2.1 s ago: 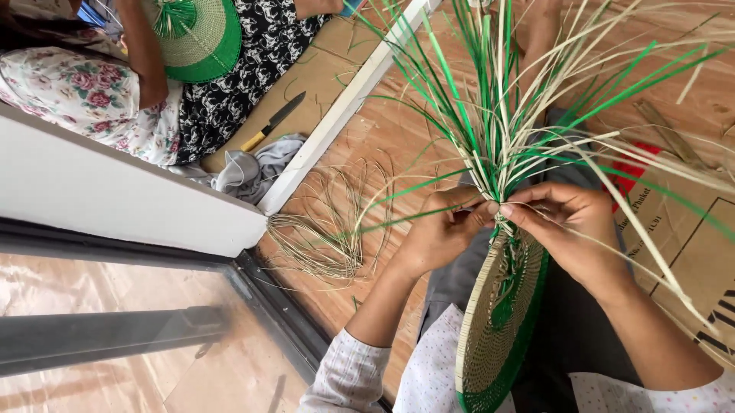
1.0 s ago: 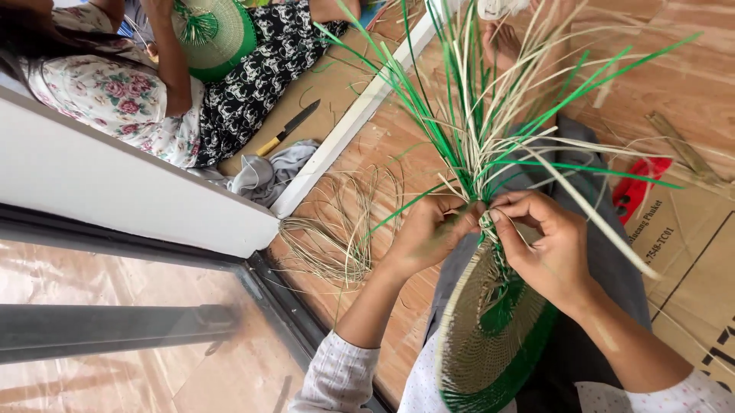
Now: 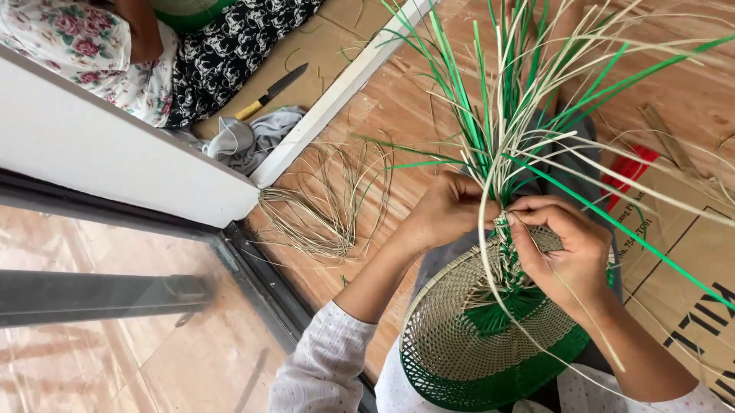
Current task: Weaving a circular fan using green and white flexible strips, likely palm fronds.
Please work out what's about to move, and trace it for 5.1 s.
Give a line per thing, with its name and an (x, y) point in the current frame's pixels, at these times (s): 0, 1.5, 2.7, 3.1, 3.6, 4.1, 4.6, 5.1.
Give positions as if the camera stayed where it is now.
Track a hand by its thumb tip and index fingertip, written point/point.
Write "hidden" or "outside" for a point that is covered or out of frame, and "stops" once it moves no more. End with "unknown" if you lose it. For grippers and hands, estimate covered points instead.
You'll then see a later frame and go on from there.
green and cream woven fan with loose strips: (508, 296) (541, 301) (548, 307) (554, 313) (550, 306) (539, 302) (539, 304) (547, 305)
left hand: (493, 215)/(484, 226) (546, 217)/(532, 227) (557, 224)/(529, 228) (564, 224)/(539, 235) (564, 217)/(566, 227) (546, 214)/(525, 224) (538, 225)/(516, 227) (552, 220)/(544, 223)
right hand: (512, 216)/(518, 220) (594, 171)/(594, 181) (722, 252)/(710, 200) (588, 236)/(580, 224) (572, 219)/(578, 213) (554, 222)/(560, 212) (552, 220)/(556, 215) (569, 196)/(583, 180)

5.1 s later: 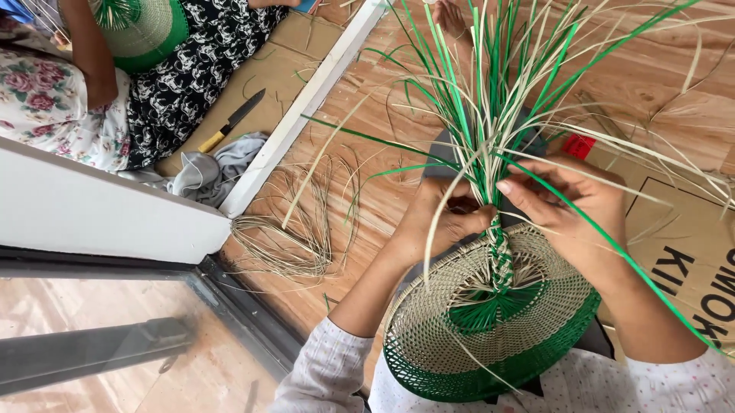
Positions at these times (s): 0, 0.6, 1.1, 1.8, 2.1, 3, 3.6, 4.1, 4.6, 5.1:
green and cream woven fan with loose strips: (500, 294) (484, 295) (486, 297) (487, 297) (486, 293) (485, 297) (508, 284) (531, 289) (524, 279) (514, 276)
left hand: (492, 213)/(486, 217) (469, 219)/(449, 231) (473, 212)/(445, 226) (473, 210)/(452, 224) (472, 210)/(460, 225) (470, 217)/(458, 228) (481, 200)/(485, 203) (506, 204)/(502, 212) (516, 197)/(506, 192) (491, 190)/(494, 193)
right hand: (504, 188)/(513, 172) (516, 223)/(523, 210) (495, 270)/(504, 262) (489, 218)/(487, 213) (485, 207)/(486, 205) (484, 225)/(476, 215) (487, 188)/(479, 185) (535, 211)/(533, 217) (536, 183)/(533, 181) (523, 185)/(518, 189)

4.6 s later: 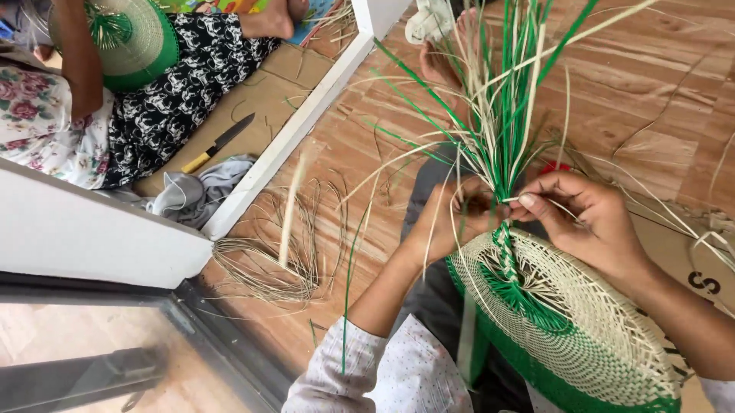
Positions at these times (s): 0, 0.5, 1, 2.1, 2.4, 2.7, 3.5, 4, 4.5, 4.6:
green and cream woven fan with loose strips: (517, 291) (507, 289) (499, 293) (501, 299) (505, 298) (509, 297) (507, 299) (523, 302) stops
left hand: (507, 213)/(497, 209) (482, 208)/(485, 211) (476, 212)/(472, 219) (480, 222)/(475, 221) (484, 225)/(492, 209) (492, 220)/(501, 208) (496, 216)/(480, 224) (523, 216)/(522, 214) (514, 214)/(488, 223) (513, 215)/(491, 222)
right hand: (524, 201)/(521, 199) (514, 202)/(508, 207) (503, 213)/(499, 218) (516, 212)/(513, 213) (527, 208)/(526, 209) (536, 206)/(532, 209) (531, 236)/(526, 217) (531, 210)/(535, 190) (560, 252)/(548, 237) (565, 254)/(548, 243)

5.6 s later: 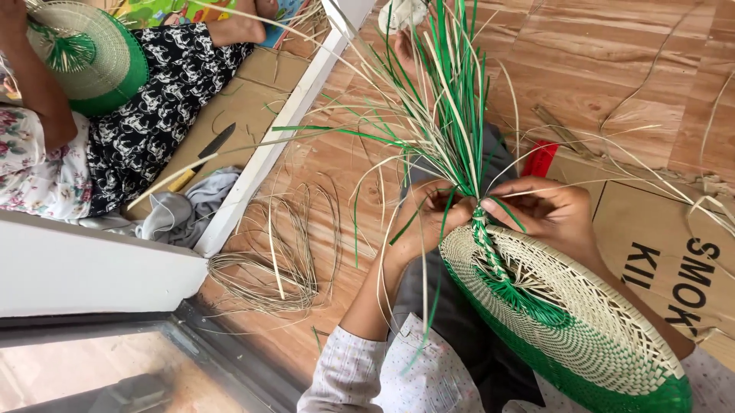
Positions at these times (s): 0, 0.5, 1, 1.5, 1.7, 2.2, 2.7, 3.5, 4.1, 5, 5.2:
green and cream woven fan with loose strips: (505, 285) (503, 280) (493, 279) (462, 281) (465, 283) (468, 288) (467, 287) (463, 287) (464, 288) (464, 293) (465, 295)
left hand: (471, 207)/(460, 209) (475, 202)/(469, 201) (459, 193)/(451, 210) (421, 192)/(414, 216) (426, 189)/(423, 215) (427, 221)/(423, 213) (426, 217)/(422, 211) (413, 214)/(414, 216) (416, 221)/(415, 217) (413, 223)/(390, 225) (421, 226)/(419, 214)
right hand: (489, 212)/(492, 195) (477, 202)/(480, 188) (470, 194)/(469, 190) (436, 207)/(435, 204) (441, 210)/(440, 207) (444, 205)/(444, 203) (442, 203)/(444, 201) (434, 204)/(434, 202) (435, 206)/(432, 195) (448, 242)/(444, 233) (445, 211)/(430, 206)

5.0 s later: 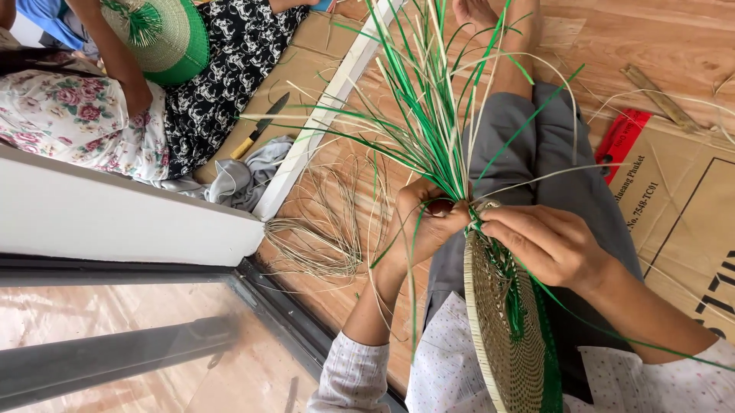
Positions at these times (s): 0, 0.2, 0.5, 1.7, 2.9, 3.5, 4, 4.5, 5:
left hand: (456, 207)/(430, 209) (466, 209)/(465, 197) (464, 209)/(465, 203) (474, 195)/(465, 202) (467, 183)/(460, 202) (468, 196)/(460, 205) (468, 211)/(461, 209) (476, 210)/(461, 218) (471, 204)/(464, 207)
right hand: (492, 231)/(489, 221) (491, 198)/(474, 191) (480, 183)/(457, 178) (493, 192)/(492, 190) (488, 198)/(482, 198) (482, 189)/(481, 178) (504, 210)/(504, 205) (506, 206)/(491, 201) (490, 184)/(510, 167)

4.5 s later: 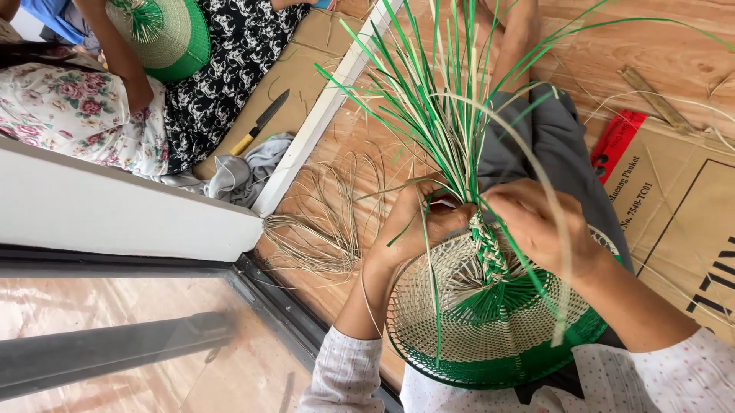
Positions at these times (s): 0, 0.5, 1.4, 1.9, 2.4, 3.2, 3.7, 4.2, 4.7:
green and cream woven fan with loose strips: (497, 285) (493, 280) (552, 292) (516, 284) (505, 287) (497, 287) (498, 286) (510, 287) (503, 291)
left hand: (474, 209)/(459, 216) (469, 202)/(462, 205) (535, 210)/(547, 190) (487, 204)/(482, 202) (483, 202)/(476, 212) (474, 205)/(460, 220) (474, 213)/(453, 221) (486, 212)/(454, 215) (481, 207)/(444, 214)
right hand: (503, 205)/(489, 200) (488, 182)/(508, 166) (554, 217)/(544, 204) (512, 201)/(509, 195) (495, 202)/(494, 204) (490, 203)/(490, 204) (492, 203)/(492, 204) (496, 174)/(498, 175) (522, 250)/(510, 235)

